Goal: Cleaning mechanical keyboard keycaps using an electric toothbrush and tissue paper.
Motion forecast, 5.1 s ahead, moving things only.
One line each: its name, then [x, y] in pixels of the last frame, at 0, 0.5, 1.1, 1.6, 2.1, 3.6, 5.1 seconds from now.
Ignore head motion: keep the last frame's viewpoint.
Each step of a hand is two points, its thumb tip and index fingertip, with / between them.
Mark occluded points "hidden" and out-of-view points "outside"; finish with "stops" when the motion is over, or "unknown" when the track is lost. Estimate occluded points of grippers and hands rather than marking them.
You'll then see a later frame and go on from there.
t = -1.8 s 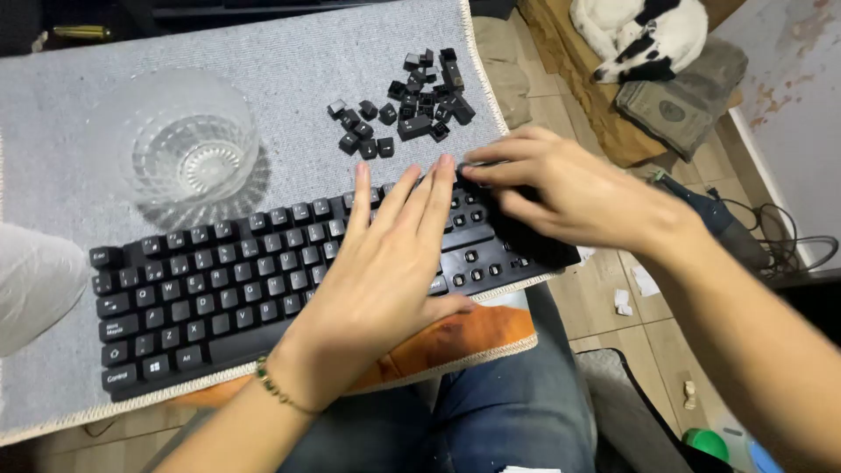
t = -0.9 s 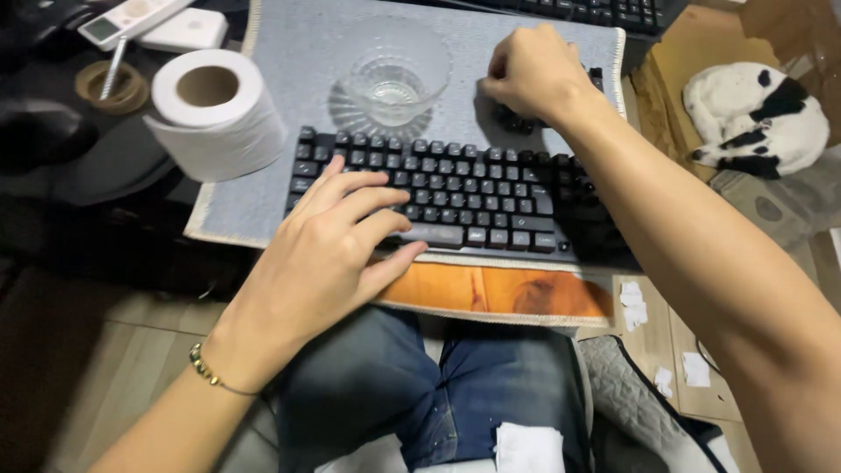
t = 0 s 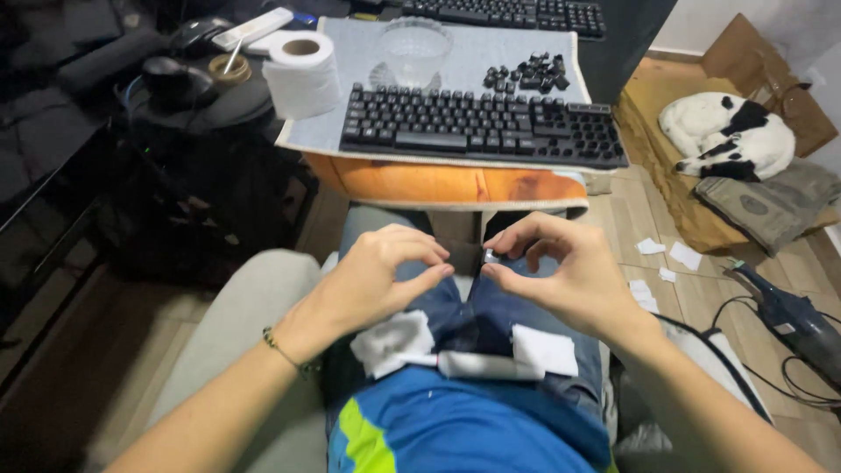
black keycap: [490, 256] [487, 283] [485, 284] [465, 276] [439, 253] [458, 282] [452, 265]
white electric toothbrush: [476, 364] [476, 364] [476, 364] [485, 349] [495, 336] [548, 291] [545, 291]
left hand: [441, 276]/[436, 271] [463, 292]/[476, 280] [467, 297]/[473, 275] [451, 290]/[462, 272] [428, 268]/[445, 249] [448, 295]/[466, 277] [440, 278]/[440, 270]
right hand: [494, 274]/[496, 257] [493, 307]/[493, 271] [491, 303]/[496, 275] [490, 351]/[495, 339] [520, 361]/[489, 327] [559, 309]/[550, 305] [562, 314]/[547, 285]

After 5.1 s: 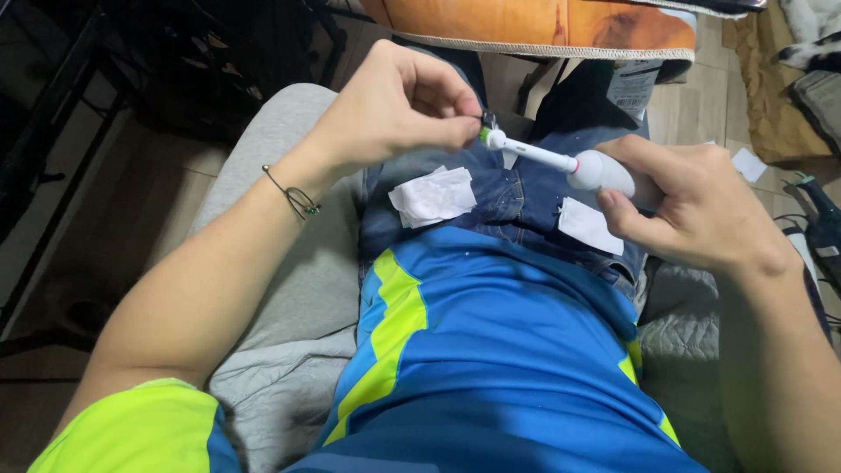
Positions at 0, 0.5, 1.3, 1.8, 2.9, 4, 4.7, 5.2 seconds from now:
black keycap: [488, 122] [476, 128] [481, 140] hidden hidden [485, 121] [492, 107] [501, 112]
white electric toothbrush: [594, 171] [588, 166] [601, 167] [599, 167] [598, 170] [640, 141] [642, 151] [616, 160]
left hand: [470, 138]/[471, 127] [474, 128]/[476, 129] [464, 139]/[456, 143] [472, 147]/[468, 150] [485, 147]/[475, 141] [470, 145]/[459, 124] [482, 133]/[475, 121] [486, 121]/[512, 122]
right hand: [608, 200]/[597, 166] [599, 196]/[590, 158] [618, 182]/[600, 184] [611, 188]/[598, 176] [612, 193]/[596, 170] [647, 169]/[633, 149] [643, 187]/[631, 148] [626, 194]/[621, 146]

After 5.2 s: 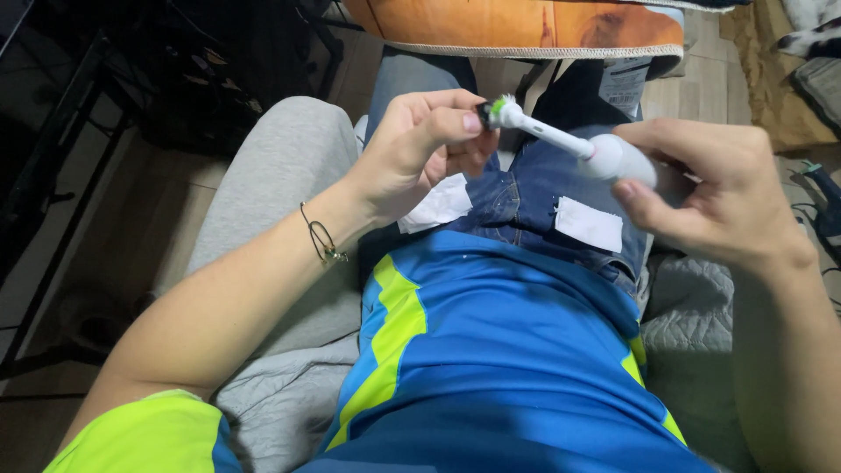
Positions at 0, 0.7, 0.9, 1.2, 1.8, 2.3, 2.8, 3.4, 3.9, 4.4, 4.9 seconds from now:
black keycap: [486, 116] [452, 100] [461, 112] [484, 154] [497, 147] [446, 146] [444, 162] [450, 162] [451, 141] [425, 160] [395, 217]
white electric toothbrush: [606, 156] [501, 228] [498, 230] [503, 237] stops
small folded tissue square: [587, 225] [587, 225] [587, 225] [587, 225] [587, 225] [587, 225] [565, 203] [831, 112] [776, 153] stops
left hand: [471, 125]/[498, 125] [439, 112]/[457, 103] [447, 125]/[464, 116] [468, 161]/[486, 154] [473, 162]/[481, 148] [428, 153]/[439, 140] [424, 170]/[435, 156] [426, 173]/[436, 163] [436, 152]/[441, 145] [412, 164]/[424, 157] [388, 149]/[389, 137]
right hand: [619, 190]/[611, 142] [502, 251]/[512, 221] [503, 246]/[511, 213] [503, 187]/[510, 122] [496, 169]/[502, 142] [594, 205]/[588, 187] [565, 215]/[583, 201] outside [669, 70]/[652, 41] [444, 176]/[431, 145] [431, 192]/[417, 149]

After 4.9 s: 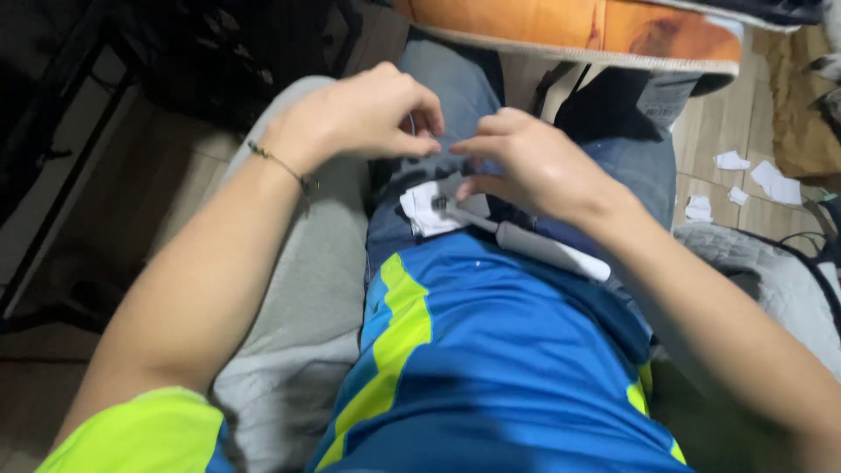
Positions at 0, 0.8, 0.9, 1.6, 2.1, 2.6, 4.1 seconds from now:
toilet paper roll: hidden outside outside [591, 84] [535, 13] outside hidden
white toilet paper sheet: hidden hidden hidden hidden [541, 157] [578, 172] [541, 157]
left hand: [428, 148]/[429, 135] outside outside [546, 100]/[565, 94] [568, 30]/[543, 41] outside [518, 112]/[554, 78]
right hand: [465, 197]/[455, 151] [542, 96]/[530, 85] [550, 99]/[538, 91] [569, 186]/[649, 8] [528, 182]/[530, 167] [580, 201]/[573, 137] [589, 167]/[565, 206]

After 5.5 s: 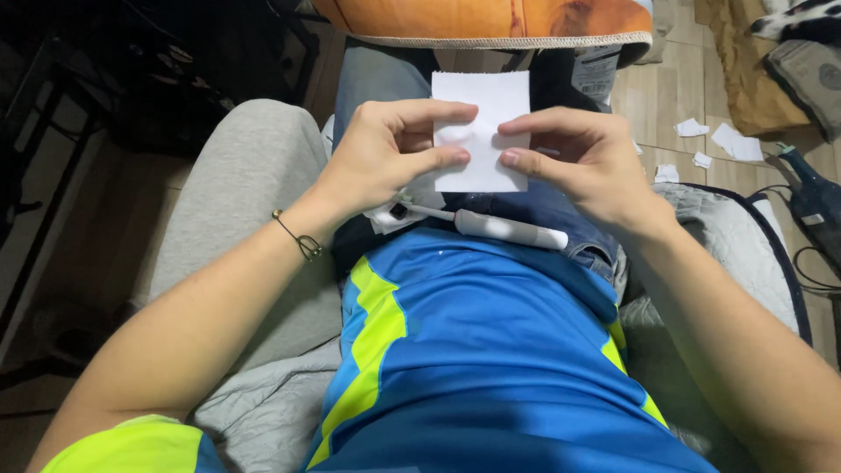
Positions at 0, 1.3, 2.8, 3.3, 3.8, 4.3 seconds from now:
white toilet paper sheet: [481, 131] [479, 142] [492, 137] [501, 144] [501, 153] [506, 150]
left hand: [462, 163]/[471, 111] [454, 134]/[459, 128] [464, 163]/[478, 128] [481, 178]/[482, 156] [483, 183]/[477, 98] [484, 183]/[480, 98]
right hand: [502, 161]/[506, 127] [505, 156]/[493, 138] [518, 155]/[500, 150] [509, 154]/[514, 147] [499, 178]/[530, 91] [508, 179]/[521, 144]

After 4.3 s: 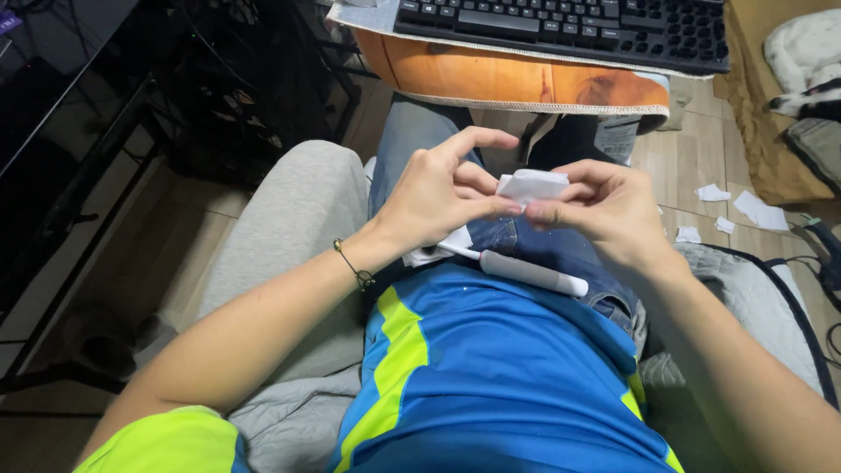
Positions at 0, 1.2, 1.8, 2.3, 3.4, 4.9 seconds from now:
black keycap: hidden hidden [509, 153] [523, 160] [536, 157] hidden
white toilet paper sheet: [532, 187] [539, 202] [573, 137] [573, 155] [596, 118] [569, 193]
left hand: [512, 214]/[511, 140] [420, 245]/[424, 236] [490, 161]/[500, 143] [503, 167]/[506, 150] [513, 172]/[520, 149] [536, 172]/[529, 163]
right hand: [533, 213]/[546, 183] [523, 201]/[524, 195] [577, 148]/[571, 115] [580, 163]/[574, 131] [603, 152]/[609, 102] [530, 230]/[539, 212]

